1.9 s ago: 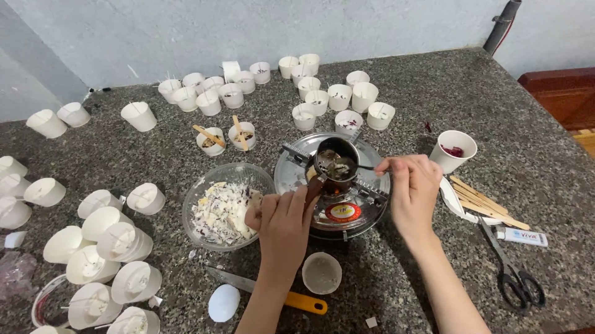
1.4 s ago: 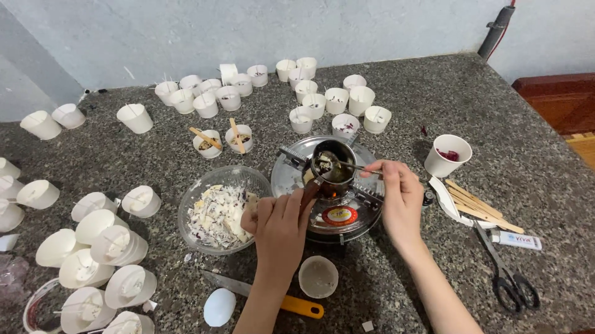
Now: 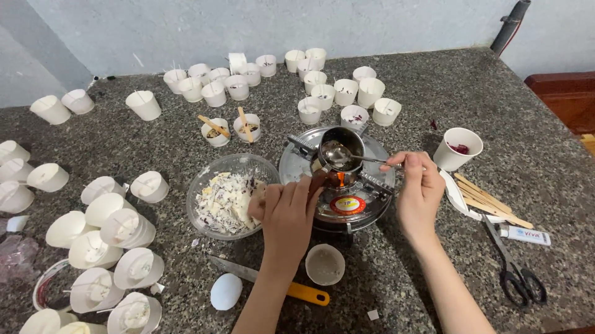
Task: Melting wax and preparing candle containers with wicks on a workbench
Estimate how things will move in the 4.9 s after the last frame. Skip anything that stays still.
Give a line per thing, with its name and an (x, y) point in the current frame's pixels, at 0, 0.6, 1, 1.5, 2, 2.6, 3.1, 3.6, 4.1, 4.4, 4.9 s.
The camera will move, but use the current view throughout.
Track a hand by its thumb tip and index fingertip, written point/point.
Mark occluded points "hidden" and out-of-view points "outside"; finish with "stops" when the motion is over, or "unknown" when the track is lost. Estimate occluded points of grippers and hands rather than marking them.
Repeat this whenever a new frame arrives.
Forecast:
metal spoon: (364, 159) (370, 153) (366, 163) (365, 163) (366, 162) (371, 152) (367, 159) (372, 156) (367, 156) (374, 150) (369, 161)

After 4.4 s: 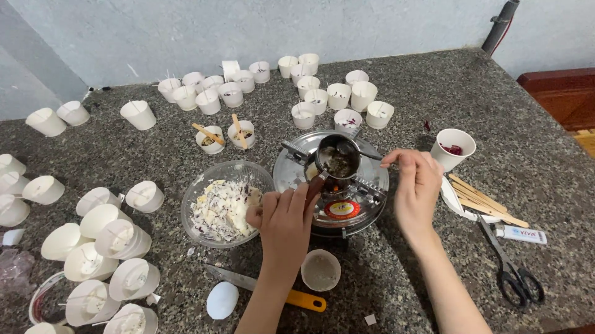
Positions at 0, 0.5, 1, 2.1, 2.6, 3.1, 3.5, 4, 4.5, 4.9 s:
metal spoon: (365, 155) (360, 166) (356, 156) (356, 155) (361, 157) (361, 163) (359, 171) (363, 162) (366, 152) (364, 162)
right hand: (409, 152)/(385, 162) (398, 150)/(376, 166) (387, 153)/(370, 156) (390, 151)/(373, 150) (399, 148)/(376, 149) (396, 169)/(380, 169) (395, 159)/(375, 170) (403, 153)/(381, 162) (406, 149)/(382, 151) (404, 154)/(381, 163)

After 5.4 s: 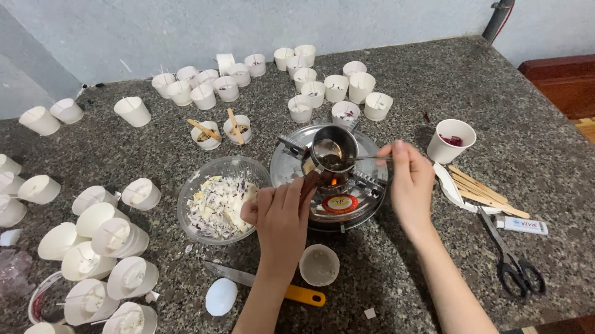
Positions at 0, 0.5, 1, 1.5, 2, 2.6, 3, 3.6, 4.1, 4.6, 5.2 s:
small dark fragrance bottle: (429, 185) (429, 185) (429, 185) (429, 185) (429, 185) (430, 179) (372, 116) (346, 123) (403, 133) (407, 171) hidden
right hand: (399, 143)/(376, 155) (409, 149)/(382, 160) (398, 150)/(384, 153) (379, 149)/(367, 156) (451, 148)/(463, 118) (413, 188)/(425, 185) (364, 125)/(372, 107) (327, 130)/(333, 118) (393, 147)/(398, 129) (400, 188)/(416, 151) (372, 156)/(364, 157)

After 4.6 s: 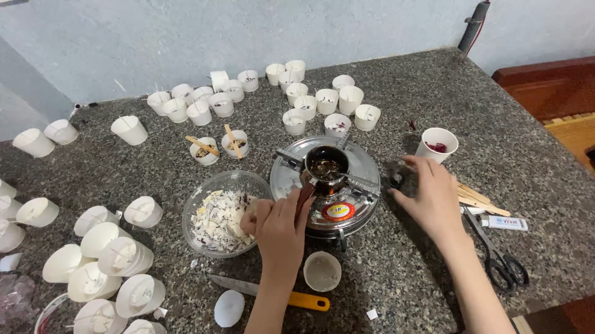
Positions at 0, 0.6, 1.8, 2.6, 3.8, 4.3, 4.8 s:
small steel pot with wooden handle: (325, 167) (325, 166) (323, 163) (412, 233) (405, 219) stops
metal spoon: (355, 178) (354, 169) (355, 164) (442, 230) stops
left hand: (310, 201)/(298, 190) (310, 203)/(299, 191) (308, 201)/(295, 193) (408, 291)/(402, 272) unknown
right hand: (393, 194)/(405, 159) (367, 168)/(359, 168) (378, 170)/(374, 147) (419, 292)/(406, 291) (433, 304)/(443, 283) (436, 301)/(444, 282) (437, 300)/(446, 281)

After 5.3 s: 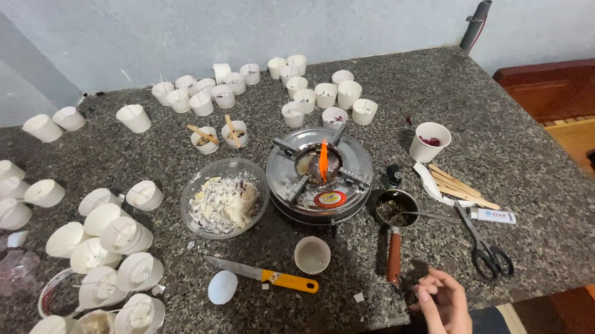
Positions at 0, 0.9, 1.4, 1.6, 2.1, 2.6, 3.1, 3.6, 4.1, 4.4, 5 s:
metal spoon: (427, 215) (427, 215) (427, 215) (427, 215) (427, 215) (427, 215) (427, 215) (427, 215) (427, 215) (427, 215) (418, 230)
wooden craft stick: hidden hidden hidden hidden (453, 182) (336, 235) (301, 248) (305, 248) (304, 255) (320, 256) (320, 256)
left hand: (124, 286)/(130, 274) (309, 251)/(301, 227) (311, 253)/(294, 216) (311, 257)/(294, 219) (309, 258)/(307, 248) (309, 259)/(308, 252) (310, 258)/(305, 256) (300, 269)/(298, 256) (298, 278)/(289, 258) (309, 279)/(296, 257) (295, 265)/(295, 257)
right hand: (423, 290)/(431, 274) (421, 295)/(429, 276) (437, 296)/(443, 277) (495, 232)/(494, 224) (464, 185)/(469, 188) (363, 249)/(359, 248) (321, 258)/(318, 265) (322, 258)/(319, 262) (324, 263)/(329, 267) (371, 255)/(399, 249) (443, 240)/(445, 243)

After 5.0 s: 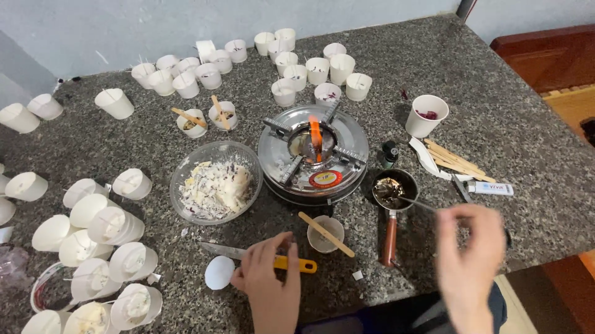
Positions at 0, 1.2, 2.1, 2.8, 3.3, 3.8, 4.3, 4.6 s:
metal spoon: (418, 204) (418, 216) stops
black-handled scissors: (466, 196) (425, 185) (331, 166) (333, 167) (495, 184) (470, 206) (459, 202) (459, 202)
left hand: (294, 246)/(294, 238) (292, 191)/(284, 184) (295, 191)/(287, 192) (296, 191)/(288, 192) (289, 189)/(279, 185) (272, 194)/(276, 188) (300, 258)/(282, 233) (345, 255)/(305, 238)
right hand: (445, 213)/(446, 216) (413, 191)/(435, 196) (334, 180)/(364, 170) (335, 183)/(367, 173) (495, 191)/(521, 202) (479, 218)/(494, 211) (390, 238)/(399, 250) (393, 231)/(399, 243)

